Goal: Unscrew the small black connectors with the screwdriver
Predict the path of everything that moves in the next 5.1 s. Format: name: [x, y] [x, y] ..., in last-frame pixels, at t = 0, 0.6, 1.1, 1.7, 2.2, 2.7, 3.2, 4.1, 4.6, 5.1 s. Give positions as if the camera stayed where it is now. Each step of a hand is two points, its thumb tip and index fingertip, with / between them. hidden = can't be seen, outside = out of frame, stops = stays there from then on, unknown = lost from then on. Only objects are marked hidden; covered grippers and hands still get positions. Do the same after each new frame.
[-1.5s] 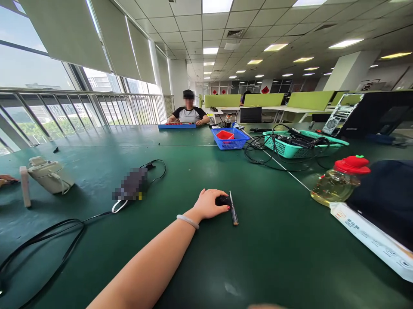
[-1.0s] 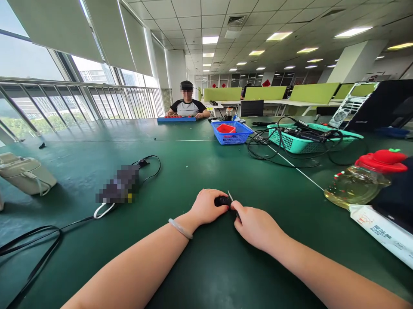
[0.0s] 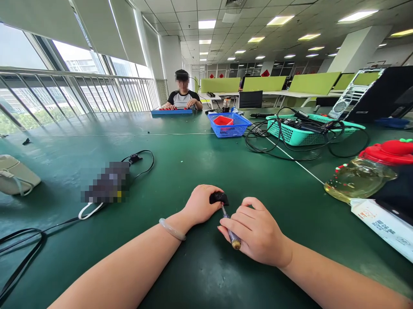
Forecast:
slim screwdriver with clear handle: [230, 227] [232, 225] [231, 232] [249, 197] [235, 228] [238, 223] [239, 221] [248, 189] [249, 203] [250, 205]
right hand: [222, 224]/[224, 226] [226, 218]/[227, 224] [222, 224]/[228, 232] [244, 184]/[241, 201] [224, 224]/[231, 231] [225, 217]/[234, 228] [227, 213]/[234, 225] [241, 190]/[235, 188] [242, 194]/[237, 207] [241, 196]/[238, 211]

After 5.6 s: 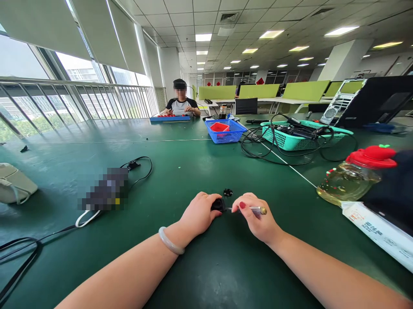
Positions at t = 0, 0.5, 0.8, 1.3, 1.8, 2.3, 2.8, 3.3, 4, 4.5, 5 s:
slim screwdriver with clear handle: [246, 209] [243, 213] [237, 213] [248, 196] [245, 201] [241, 215] [258, 194] [250, 194] [243, 202] [249, 193] [249, 195]
left hand: [220, 211]/[222, 199] [220, 213]/[222, 198] [221, 213]/[221, 198] [219, 212]/[221, 200] [219, 212]/[220, 200] [219, 212]/[220, 202] [215, 199]/[221, 187] [206, 200]/[211, 194] [223, 211]/[224, 192] [217, 210]/[225, 196] [222, 214]/[222, 196]
right hand: [240, 201]/[234, 215] [241, 205]/[235, 214] [230, 208]/[235, 219] [252, 183]/[248, 199] [246, 190]/[244, 204] [239, 207]/[238, 217] [259, 189]/[251, 194] [248, 184]/[244, 196] [240, 194]/[237, 206] [253, 180]/[249, 192] [251, 181]/[247, 194]

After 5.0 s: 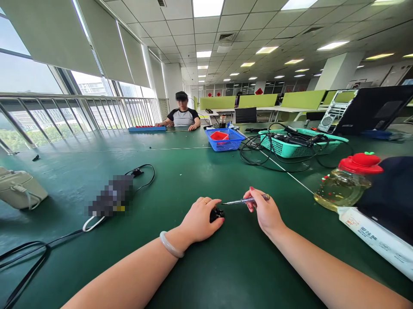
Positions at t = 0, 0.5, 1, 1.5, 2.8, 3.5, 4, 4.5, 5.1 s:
slim screwdriver with clear handle: [246, 201] [243, 203] [241, 204] stops
black connector housing: [217, 214] [217, 213] [212, 214] [127, 236] [82, 245] [79, 243] [84, 244] [88, 245] [88, 243]
left hand: [222, 219]/[222, 202] [223, 218]/[220, 212] [218, 220]/[214, 216] [127, 240]/[132, 232] [81, 236]/[79, 238] [94, 234]/[85, 239] unknown
right hand: [248, 187]/[245, 200] [245, 188]/[241, 202] [244, 189]/[240, 203] [243, 190]/[239, 204] stops

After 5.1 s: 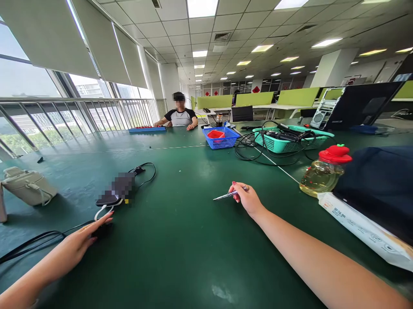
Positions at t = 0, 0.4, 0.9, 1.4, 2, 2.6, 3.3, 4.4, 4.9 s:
slim screwdriver with clear handle: [231, 194] [232, 193] [242, 190] [236, 198] [230, 216] [228, 224] [232, 213] [231, 213] [229, 219]
black connector housing: [101, 230] [133, 212] [216, 198] stops
left hand: [97, 231]/[113, 212] [132, 213]/[141, 199] [213, 200]/[223, 186] [216, 204]/[217, 194] stops
right hand: [232, 181]/[231, 194] [235, 178]/[232, 191] [247, 172]/[245, 188] [234, 187]/[235, 202] [221, 212]/[226, 219] [217, 222]/[227, 228] [221, 211]/[232, 220] [221, 210]/[231, 220] [219, 215]/[229, 223]

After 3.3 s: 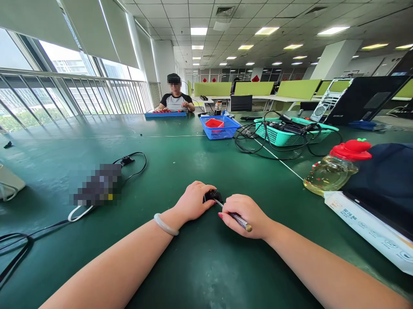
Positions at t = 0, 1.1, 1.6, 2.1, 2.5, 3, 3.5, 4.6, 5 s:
slim screwdriver with clear handle: [234, 215] [233, 214] [230, 221] [231, 220] [231, 216] [229, 198] [236, 187] [244, 195] [239, 203]
left hand: [214, 201]/[216, 190] [213, 201]/[217, 191] [212, 201]/[215, 191] [212, 201]/[216, 191] [213, 201]/[215, 189] [212, 200]/[213, 185] [214, 204]/[215, 181] [215, 205]/[217, 192] [215, 205]/[216, 191]
right hand: [221, 212]/[233, 223] [221, 212]/[232, 223] [218, 217]/[229, 225] [219, 215]/[230, 224] [220, 211]/[229, 220] [220, 204]/[222, 204] [235, 184]/[228, 189] [239, 184]/[239, 200] [232, 196]/[236, 210]

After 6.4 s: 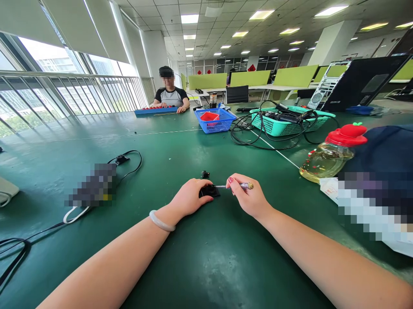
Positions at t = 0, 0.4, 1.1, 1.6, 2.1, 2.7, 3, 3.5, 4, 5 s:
slim screwdriver with clear handle: [234, 186] [240, 178] [221, 180] [228, 185] [233, 182] [234, 182] [232, 184] [231, 185] stops
black connector housing: [209, 191] [209, 190] [209, 192] [198, 182] [202, 191] [138, 232] [66, 240] [65, 241] [65, 238] [68, 241]
left hand: [211, 198]/[213, 186] [204, 184]/[208, 174] [213, 194]/[215, 186] [201, 186]/[199, 174] [208, 194]/[211, 189] [147, 232]/[150, 227] [72, 228]/[71, 225] [50, 234]/[58, 229] [58, 239]/[70, 227] [26, 281]/[54, 259]
right hand: [228, 178]/[229, 191] [237, 172]/[233, 181] [219, 184]/[216, 180] [227, 178]/[223, 186] [235, 173]/[229, 182] [236, 173]/[231, 182] [232, 175]/[228, 184] [231, 176]/[228, 185] stops

